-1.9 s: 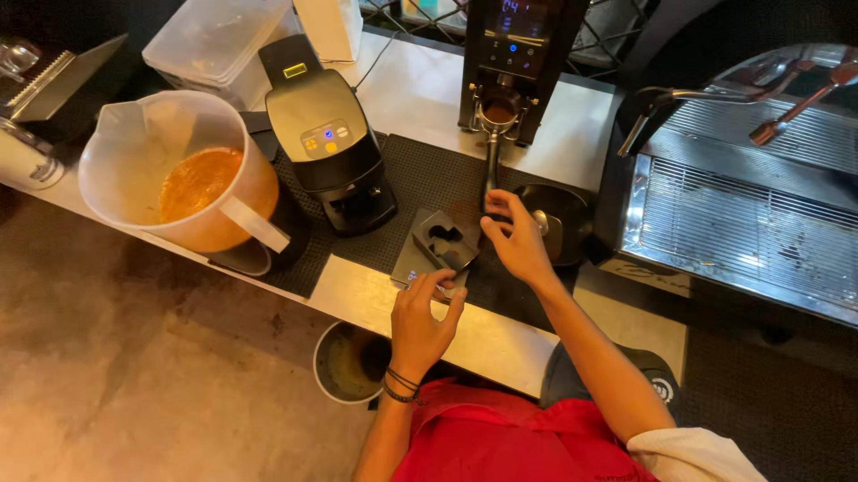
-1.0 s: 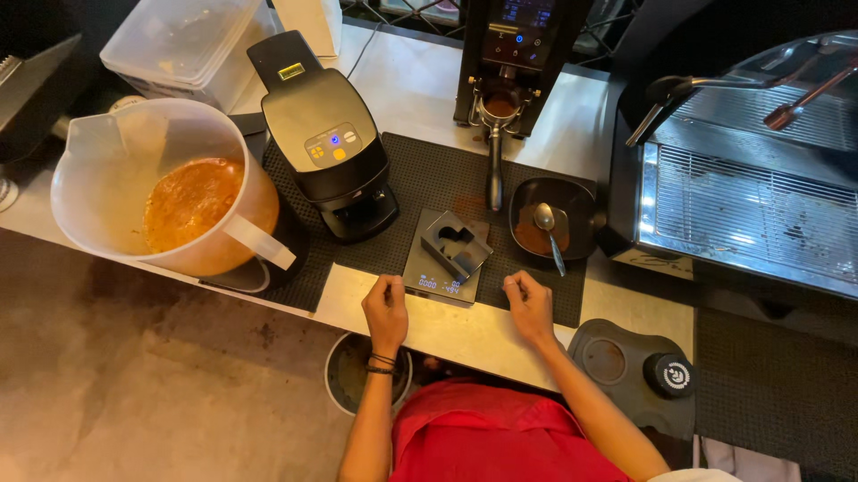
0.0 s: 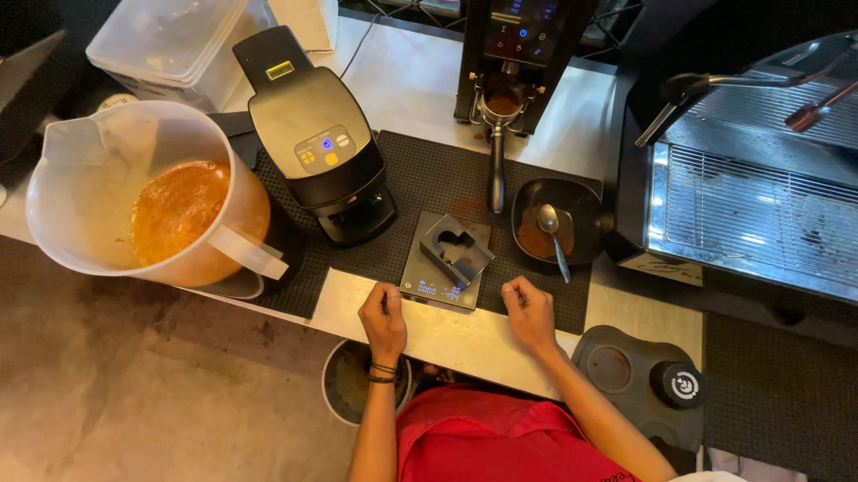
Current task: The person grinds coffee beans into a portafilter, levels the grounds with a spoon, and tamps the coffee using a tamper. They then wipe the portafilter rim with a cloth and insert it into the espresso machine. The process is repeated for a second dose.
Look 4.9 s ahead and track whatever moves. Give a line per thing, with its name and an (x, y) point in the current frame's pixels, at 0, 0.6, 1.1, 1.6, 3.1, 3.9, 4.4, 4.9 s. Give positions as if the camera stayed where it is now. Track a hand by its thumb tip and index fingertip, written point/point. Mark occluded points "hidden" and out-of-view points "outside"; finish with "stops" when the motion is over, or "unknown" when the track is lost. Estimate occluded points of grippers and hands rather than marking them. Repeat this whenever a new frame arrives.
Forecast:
black-handled portafilter: (497, 142) (497, 142) (497, 142) (497, 139) (508, 178) (476, 270) (476, 278) (476, 278)
metal dosing ring: (503, 100) (503, 100) (503, 100) (500, 102) (505, 137) (454, 237) stops
left hand: (393, 289)/(400, 303) (393, 290)/(400, 303) (411, 288)/(414, 299) (460, 255)/(454, 241) (438, 283)/(442, 273) (428, 293)/(434, 290) (422, 294)/(428, 292) (438, 296)/(443, 293)
right hand: (507, 287)/(505, 300) (506, 286)/(504, 301) (512, 282)/(507, 296) (485, 180)/(509, 151) (502, 193)/(496, 204) (483, 288)/(490, 272) (550, 280)/(566, 260) (570, 263)/(573, 257)

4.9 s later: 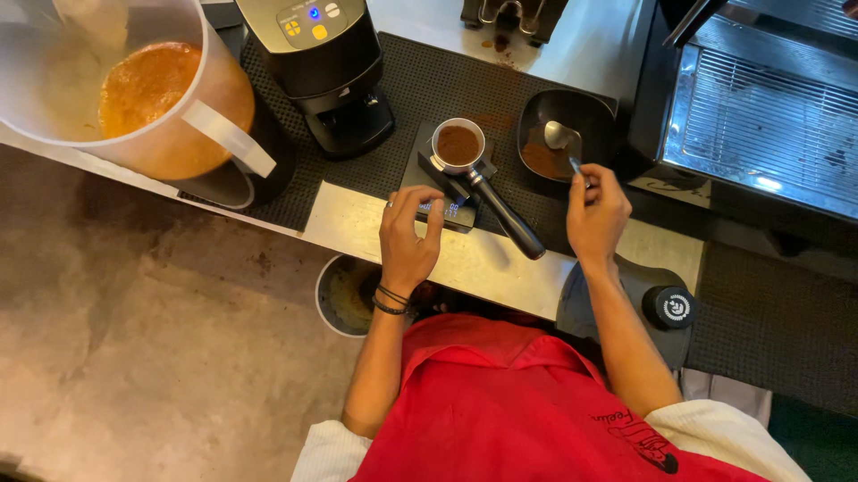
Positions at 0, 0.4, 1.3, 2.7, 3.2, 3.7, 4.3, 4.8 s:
metal spoon: (568, 151) (573, 145) (504, 113) (559, 129) (508, 124) (585, 138) (570, 161) (564, 153)
left hand: (439, 199)/(444, 199) (439, 199)/(445, 197) (433, 199)/(436, 197) (438, 195)/(443, 194) (427, 197)/(432, 196) (439, 194)/(444, 193) (442, 201)/(447, 200) (443, 219)/(445, 218)
right hand: (578, 180)/(582, 173) (578, 161)/(577, 148) (531, 85)/(519, 102) (591, 141)/(572, 134) (547, 112)/(525, 118) (632, 140)/(615, 136) (577, 188)/(583, 174) (493, 203)/(493, 222)

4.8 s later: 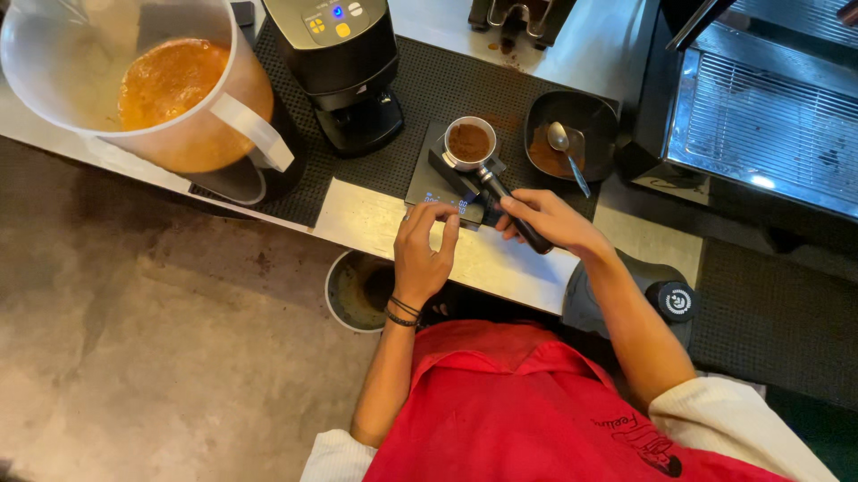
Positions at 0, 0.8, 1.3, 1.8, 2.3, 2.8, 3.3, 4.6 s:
black-handled portafilter: (491, 182) (633, 328) (633, 377) (611, 375) (612, 392) (603, 373) (596, 369) (597, 369)
metal dosing ring: (469, 141) (636, 279) (629, 330) (614, 329) (630, 354) (621, 343) (633, 342) (619, 287)
round black coffee distributor with white logo: (672, 301) (672, 301) (672, 301) (672, 301) (672, 301) (672, 301) (672, 301) (626, 346)
left hand: (455, 215)/(457, 214) (604, 338)/(599, 355) (608, 365)/(616, 381) (589, 356)/(591, 376) (585, 367)/(592, 395) (579, 358)/(585, 384) (577, 357)/(582, 381) (584, 360)/(583, 383)
right hand: (501, 200)/(501, 219) (597, 351)/(592, 347) (591, 390)/(587, 389) (629, 354)/(650, 335) (590, 357)/(620, 316) (586, 354)/(616, 310) (600, 357)/(623, 305) (611, 361)/(613, 315)

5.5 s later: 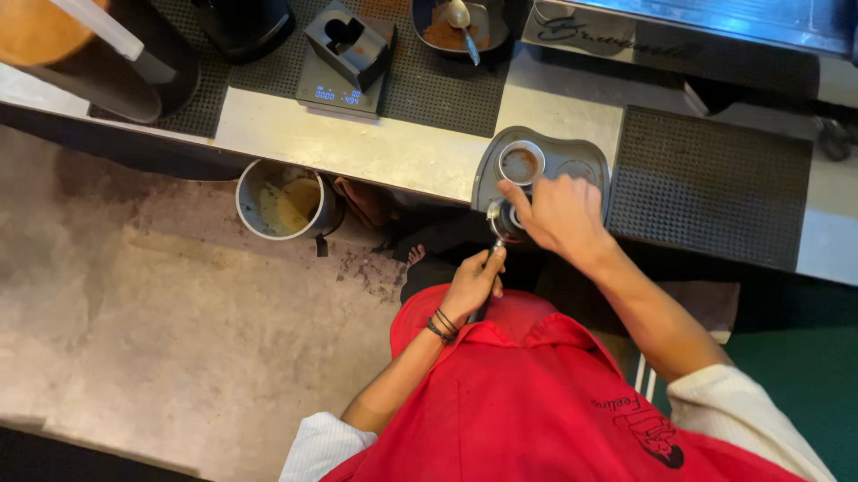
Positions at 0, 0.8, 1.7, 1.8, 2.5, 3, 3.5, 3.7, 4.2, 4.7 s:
black-handled portafilter: (499, 244) (500, 245) (507, 256) (507, 255) (355, 115) (253, 31) (249, 28) (250, 27) (254, 29) (337, 99)
round black coffee distributor with white logo: (520, 217) (572, 178) stops
left hand: (502, 251)/(506, 273) (503, 250)/(508, 272) (499, 248)/(513, 273) (505, 247)/(511, 279) (377, 192)/(377, 193) (281, 169)/(281, 165) (286, 155)/(285, 149) (291, 154)/(290, 147) (301, 164)/(302, 157) (227, 87)/(234, 78)
right hand: (499, 186)/(546, 202) (562, 199)/(561, 158) (488, 292)/(482, 292) (495, 280)/(489, 282) (363, 151)/(360, 151) (234, 35)/(234, 38) (225, 15)/(233, 33) (226, 16)/(233, 37) (225, 18)/(227, 38) (345, 136)/(341, 131)

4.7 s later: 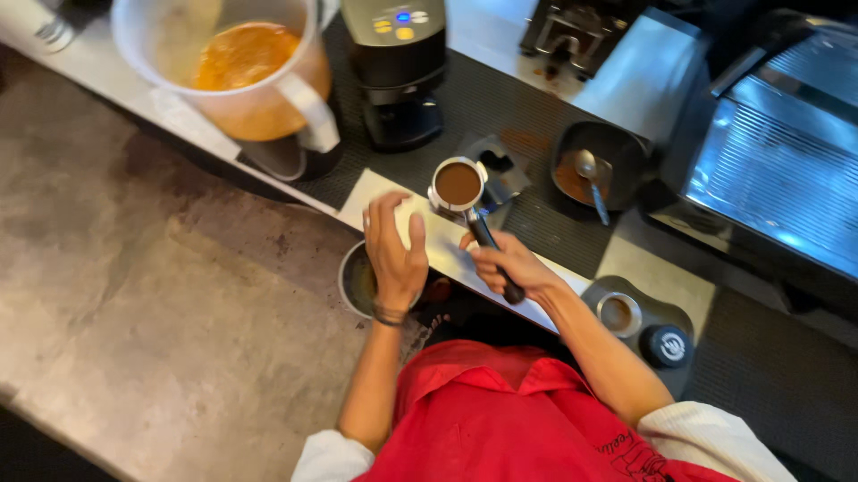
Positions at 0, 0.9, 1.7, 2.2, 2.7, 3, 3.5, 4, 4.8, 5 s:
black-handled portafilter: (473, 220) (792, 318) (827, 346) (835, 350) (799, 345) (822, 346) (798, 352) (845, 395) outside outside
left hand: (412, 212)/(412, 199) (815, 285)/(772, 271) (804, 271)/(787, 294) outside outside outside outside outside (852, 282)/(819, 294) (806, 279)/(820, 261)
right hand: (471, 253)/(466, 246) (758, 349)/(739, 325) (791, 378)/(771, 352) (800, 379)/(777, 355) (768, 379)/(752, 361) (784, 380)/(779, 379) (771, 390)/(759, 379) (789, 387)/(813, 431) outside outside

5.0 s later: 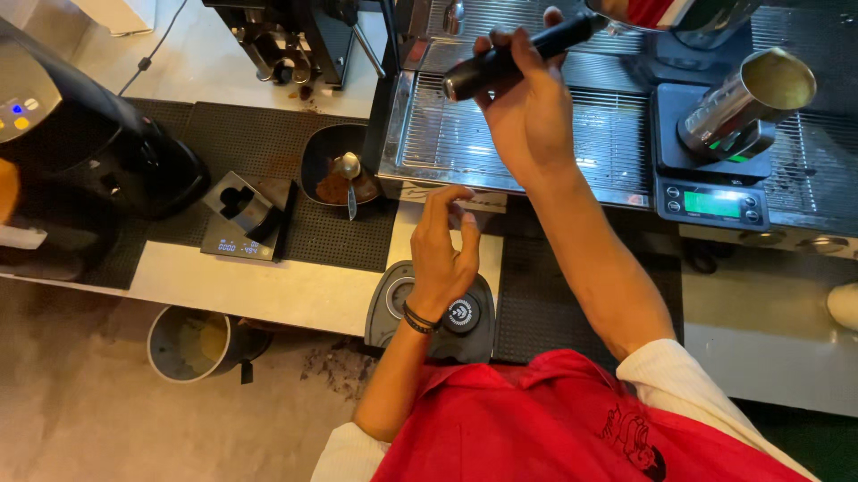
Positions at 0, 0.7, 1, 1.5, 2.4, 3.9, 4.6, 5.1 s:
black-handled portafilter: (547, 43) (693, 95) stops
black scale with green display: (711, 158) (711, 158) (711, 158) (711, 158) (711, 158) (573, 133) (580, 141) (580, 141)
stainless steel pitcher: (744, 107) (744, 107) (744, 107) (744, 107) (744, 107) (587, 88) (598, 86) (598, 86)
left hand: (466, 218)/(470, 198) (533, 210)/(538, 193) (530, 195)/(534, 182) (559, 193)/(565, 180) (653, 225)/(651, 195) (539, 210)/(520, 180) (765, 252)/(762, 211) (703, 253)/(699, 229)
right hand: (520, 43)/(546, 15) (671, 125)/(690, 75) (701, 121)/(754, 54) (718, 106)/outside (711, 240)/(758, 191) (581, 223)/(616, 182) outside (764, 54)/(748, 59)

